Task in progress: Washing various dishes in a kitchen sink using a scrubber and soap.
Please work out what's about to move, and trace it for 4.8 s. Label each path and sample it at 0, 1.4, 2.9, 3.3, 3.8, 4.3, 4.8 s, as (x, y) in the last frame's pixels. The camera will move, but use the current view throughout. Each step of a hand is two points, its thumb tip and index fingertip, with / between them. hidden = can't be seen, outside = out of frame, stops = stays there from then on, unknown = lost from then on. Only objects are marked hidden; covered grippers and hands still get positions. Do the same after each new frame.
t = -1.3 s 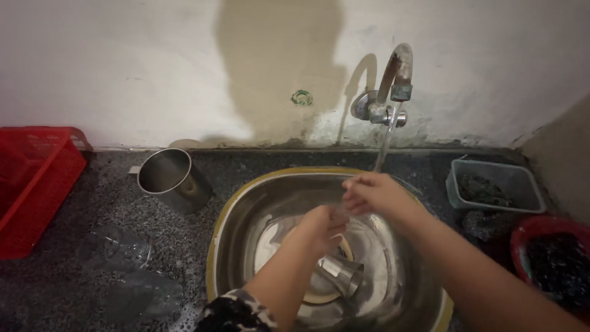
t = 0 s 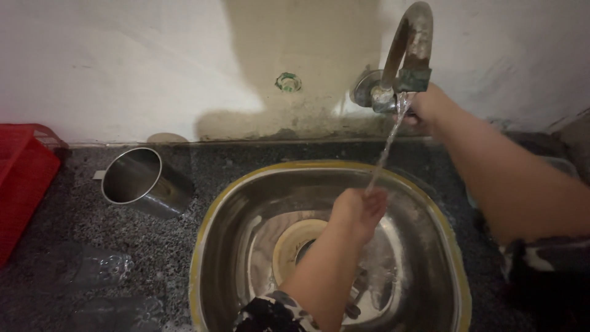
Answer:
red plastic soap bowl: hidden (370, 208) (459, 259) (563, 323) (564, 316) (538, 290) (538, 290)
black patterned scrubbing cloth: hidden (365, 215) (449, 252) (542, 298) (558, 297) (542, 286) (385, 285)
left hand: (366, 192)/(379, 190) (315, 199)/(307, 179) (397, 241)/(392, 219) (478, 283)/(477, 260) (477, 278)/(477, 272) (422, 264)/(423, 262) (301, 259)/(328, 255)
right hand: (403, 93)/(398, 103) (376, 268)/(353, 246) (464, 273)/(451, 223) (527, 303)/(531, 282) (531, 284)/(533, 268) (538, 278)/(542, 262) (430, 262)/(405, 248)

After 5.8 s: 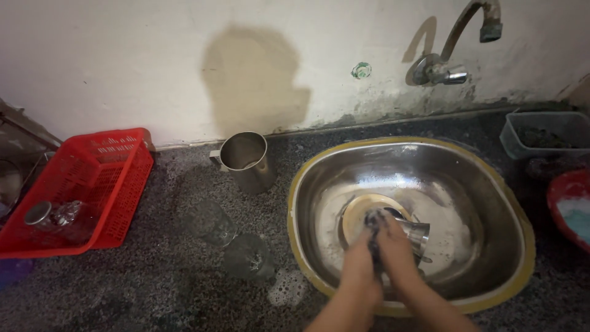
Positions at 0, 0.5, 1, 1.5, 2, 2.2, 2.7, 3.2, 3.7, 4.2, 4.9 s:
black patterned scrubbing cloth: (376, 235) (389, 221) (423, 227) (426, 235) (394, 237) (383, 237) (357, 238) (363, 244) (299, 225) (331, 209) (417, 144)
clear drinking glass: (247, 258) (247, 258) (247, 258) (247, 258) (247, 258) (247, 258) (247, 258) (247, 258) (263, 236) (283, 216) (392, 192)
left hand: (363, 228)/(378, 228) (372, 214)/(402, 221) (404, 224)/(396, 217) (405, 192)/(398, 208) (399, 193)/(412, 204) (417, 203)/(410, 199) (327, 276)/(306, 257) (340, 255)/(341, 233) (281, 240)/(236, 212) (303, 227)/(280, 209) (372, 165)/(406, 168)
right hand: (374, 221)/(371, 210) (392, 231)/(384, 235) (435, 224)/(427, 213) (429, 228)/(412, 221) (424, 200)/(401, 210) (418, 196)/(399, 202) (356, 235)/(354, 227) (366, 231)/(372, 220) (296, 216)/(289, 212) (323, 215)/(322, 187) (399, 131)/(400, 132)

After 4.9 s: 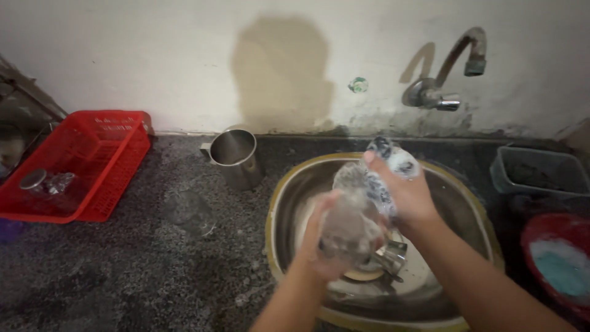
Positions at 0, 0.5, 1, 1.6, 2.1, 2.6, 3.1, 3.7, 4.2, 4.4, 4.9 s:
black patterned scrubbing cloth: (385, 175) (393, 179) (359, 212) (394, 234) (419, 193) (375, 249) (377, 242) (355, 213) (340, 209) (345, 217) (346, 207)
clear drinking glass: (350, 221) (368, 234) (363, 230) (356, 203) (357, 214) (365, 242) (376, 240) (373, 230) (372, 243) (381, 242) (370, 241)
left hand: (331, 191)/(371, 198) (352, 197)/(385, 218) (343, 196)/(359, 192) (383, 204)/(349, 194) (383, 246)/(341, 209) (396, 261)/(367, 215) (396, 266)/(372, 214) (335, 185)/(338, 174) (314, 179)/(331, 178) (325, 177)/(341, 184) (321, 172)/(343, 177)
right hand: (368, 159)/(371, 160) (378, 165)/(377, 170) (363, 217)/(357, 171) (402, 255)/(390, 225) (424, 143)/(422, 152) (369, 240)/(365, 238) (365, 229)/(380, 238) (365, 223)/(351, 220) (373, 240)/(356, 223) (359, 244)/(350, 216) (371, 241)/(360, 229)

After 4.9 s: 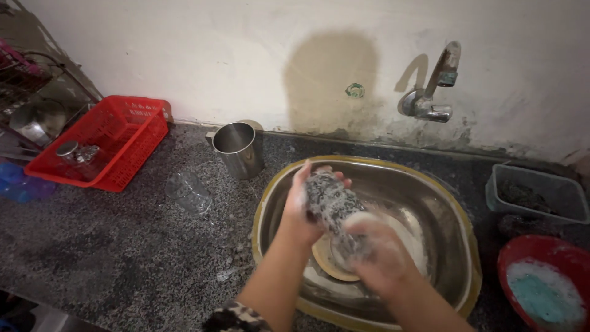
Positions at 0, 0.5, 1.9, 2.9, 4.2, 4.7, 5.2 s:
black patterned scrubbing cloth: (327, 196) (324, 195) (324, 193) (241, 231) (253, 164) (263, 153) (312, 157)
clear drinking glass: (348, 232) (350, 231) (339, 218) (238, 240) (213, 228) stops
clear drinking glass: (189, 193) (189, 193) (189, 193) (189, 193) (198, 185) (169, 155) (308, 195)
left hand: (307, 162)/(327, 169) (305, 165)/(322, 168) (294, 155)/(327, 161) (236, 228)/(247, 224) (218, 201)/(195, 176) (199, 162)/(186, 146) (295, 168)/(322, 170)
right hand: (349, 233)/(342, 222) (335, 245)/(336, 222) (323, 229)/(324, 201) (236, 243)/(242, 232) (276, 166)/(271, 163) (287, 150)/(284, 151) (319, 144)/(320, 142)

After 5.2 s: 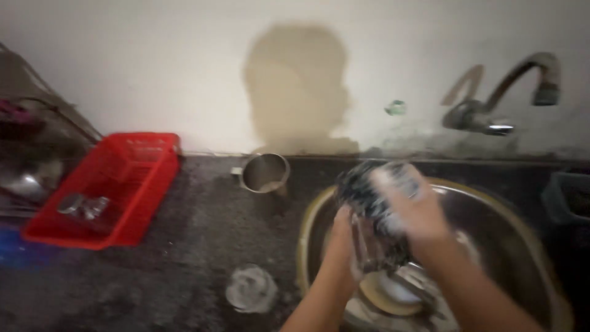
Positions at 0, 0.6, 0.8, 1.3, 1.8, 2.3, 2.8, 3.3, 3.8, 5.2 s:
black patterned scrubbing cloth: (371, 194) (493, 201) (493, 201) (461, 206) (433, 247) (509, 177) (454, 256) (461, 300) (458, 270) (419, 257)
clear drinking glass: (376, 242) (478, 268) (486, 273) (459, 275) (418, 274) (442, 288) (446, 286) (453, 299) (470, 278) (450, 283)
left hand: (345, 204)/(374, 202) (460, 239)/(495, 256) (498, 272)/(494, 266) (432, 228)/(456, 250) (388, 254)/(413, 248) (462, 307)/(439, 263) (471, 312)/(463, 292) (467, 322)/(457, 273) (443, 271)/(459, 246) (396, 226)/(419, 224)
right hand: (379, 179)/(377, 175) (488, 185)/(480, 184) (471, 198)/(501, 184) (457, 203)/(461, 190) (416, 258)/(435, 240) (547, 138)/(497, 149) (456, 266)/(460, 248) (443, 276)/(435, 284) (479, 245)/(449, 251) (452, 295)/(433, 282)

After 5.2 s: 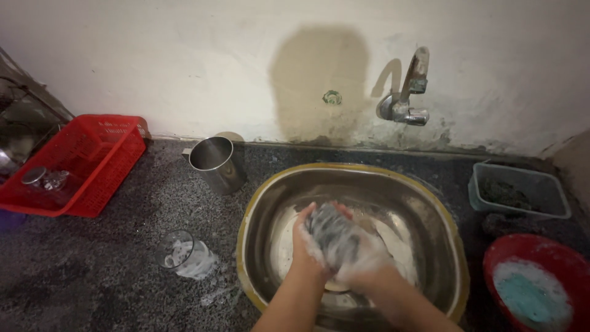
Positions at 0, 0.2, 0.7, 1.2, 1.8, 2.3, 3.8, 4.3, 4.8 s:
black patterned scrubbing cloth: (330, 232) (331, 232) (335, 230) (322, 234) (312, 179) (238, 174) (246, 182) (284, 192) (403, 215)
clear drinking glass: (355, 256) (357, 260) (363, 254) (362, 256) (249, 225) (127, 174) (172, 214) stops
steel mug with handle: (217, 164) (217, 164) (217, 164) (217, 164) (217, 164) (217, 164) (204, 155) (232, 188) (320, 222)
left hand: (314, 205)/(332, 203) (319, 210)/(334, 210) (316, 199)/(335, 200) (304, 200)/(326, 204) (257, 237)/(281, 205) (143, 164)/(141, 139) (207, 180)/(212, 173) (226, 196)/(234, 196) (291, 187)/(306, 195)
right hand: (353, 266)/(343, 256) (345, 280)/(339, 259) (342, 269)/(334, 247) (367, 234)/(354, 230) (321, 150)/(316, 158) (257, 164)/(241, 160) (242, 188)/(249, 176) (265, 208)/(280, 185) (427, 214)/(402, 206)

